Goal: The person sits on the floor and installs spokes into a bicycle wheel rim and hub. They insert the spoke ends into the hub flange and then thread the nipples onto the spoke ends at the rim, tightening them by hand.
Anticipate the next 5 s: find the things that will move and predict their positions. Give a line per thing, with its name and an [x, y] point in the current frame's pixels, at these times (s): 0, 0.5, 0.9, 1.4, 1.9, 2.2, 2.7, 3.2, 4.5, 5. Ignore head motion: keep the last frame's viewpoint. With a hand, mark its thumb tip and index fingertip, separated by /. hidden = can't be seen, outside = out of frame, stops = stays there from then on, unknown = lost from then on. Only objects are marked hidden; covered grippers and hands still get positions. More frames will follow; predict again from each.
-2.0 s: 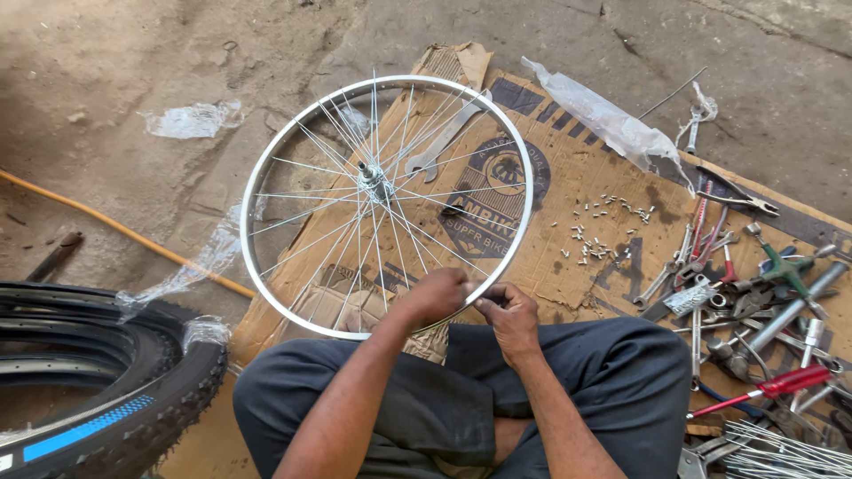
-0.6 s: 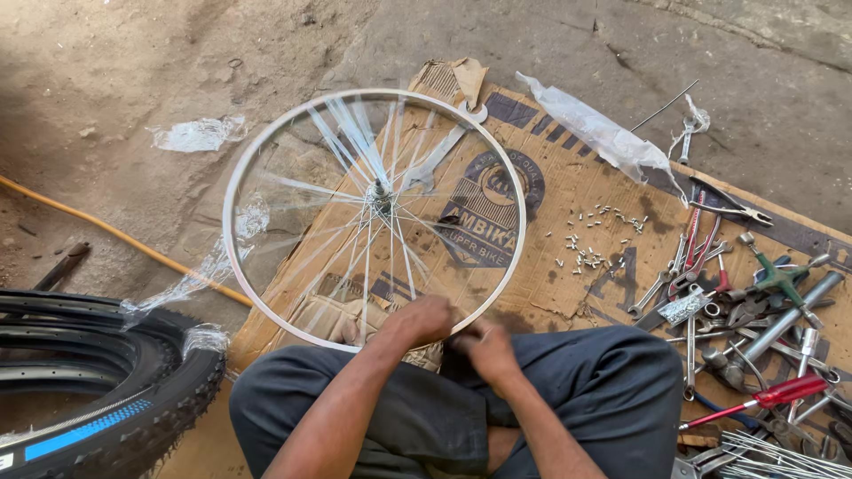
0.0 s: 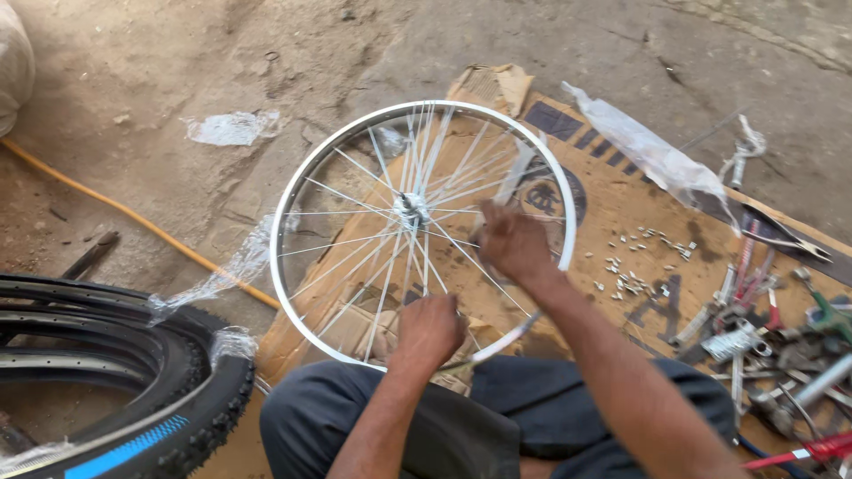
left hand: [458, 317]/[451, 312] [452, 256]/[451, 259] [449, 259]/[447, 260] [461, 248]/[464, 251] [486, 303]/[470, 300] [503, 310]/[496, 312] [510, 310]/[497, 305] [508, 308]/[496, 307] [509, 321]/[503, 317] [514, 316]/[500, 320]
right hand: [481, 230]/[484, 209] [455, 214]/[449, 223] [434, 207]/[434, 210] [519, 284]/[519, 290] [554, 331]/[548, 325] [547, 330]/[543, 321] [519, 341]/[523, 330] [509, 340]/[513, 339] stops

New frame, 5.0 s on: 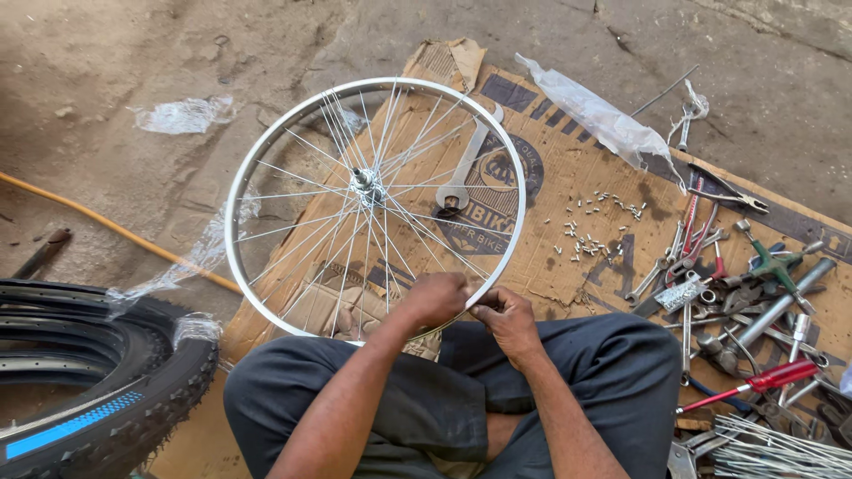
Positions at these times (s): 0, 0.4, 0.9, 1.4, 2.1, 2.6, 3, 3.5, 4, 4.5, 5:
right hand: [474, 308]/[474, 305] [473, 309]/[475, 307] [529, 287]/[529, 278] [510, 294]/[509, 288] [473, 305]/[472, 302] stops

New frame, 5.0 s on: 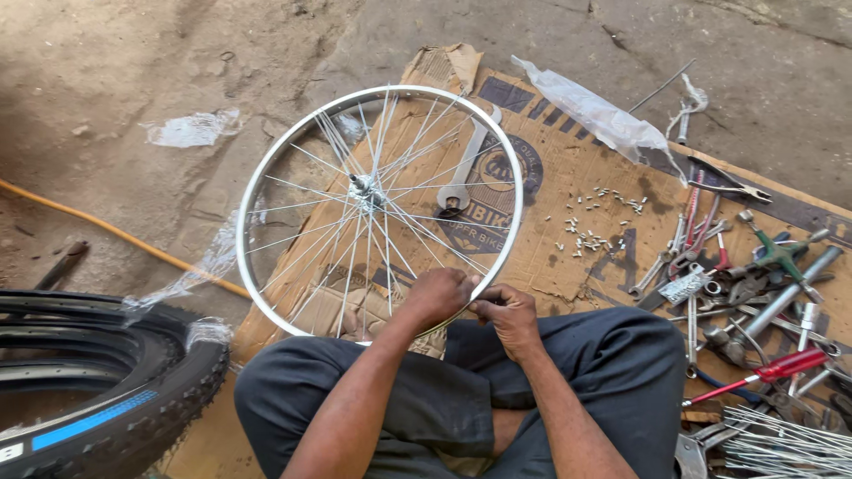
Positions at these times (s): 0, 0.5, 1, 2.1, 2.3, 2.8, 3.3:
left hand: [473, 281]/[461, 290] [473, 285]/[464, 289] [457, 292]/[443, 301] [471, 274]/[468, 282] stops
right hand: [473, 304]/[474, 300] [479, 304]/[477, 300] [495, 294]/[492, 288] [483, 290]/[486, 289] [475, 296]/[476, 295] stops

